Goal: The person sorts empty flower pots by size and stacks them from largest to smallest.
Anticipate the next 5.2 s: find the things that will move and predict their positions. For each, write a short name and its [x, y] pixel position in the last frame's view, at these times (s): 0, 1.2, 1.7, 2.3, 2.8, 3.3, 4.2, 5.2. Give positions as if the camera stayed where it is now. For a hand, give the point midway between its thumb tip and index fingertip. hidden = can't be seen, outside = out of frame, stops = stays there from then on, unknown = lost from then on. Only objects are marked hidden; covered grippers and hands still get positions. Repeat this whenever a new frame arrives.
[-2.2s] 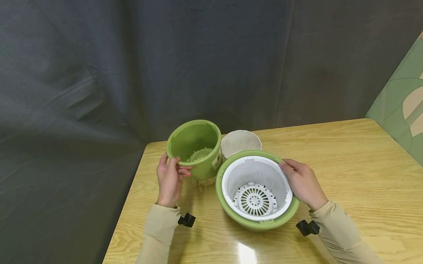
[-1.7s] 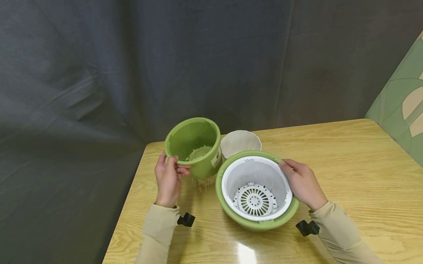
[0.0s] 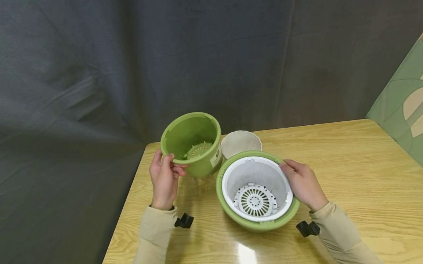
small green flower pot: [192, 144] [196, 143] [195, 141] [194, 140] [193, 138] [198, 137] [207, 140] [217, 144]
left hand: [177, 151] [180, 150] [178, 149] [176, 150] [175, 147] [177, 147] [183, 148] [191, 152]

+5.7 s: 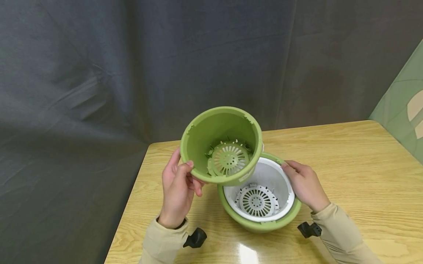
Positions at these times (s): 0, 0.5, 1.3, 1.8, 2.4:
small green flower pot: [222, 146] [226, 148] [233, 151] [237, 153] [242, 156]
left hand: [195, 153] [199, 154] [205, 156] [208, 157] [211, 158]

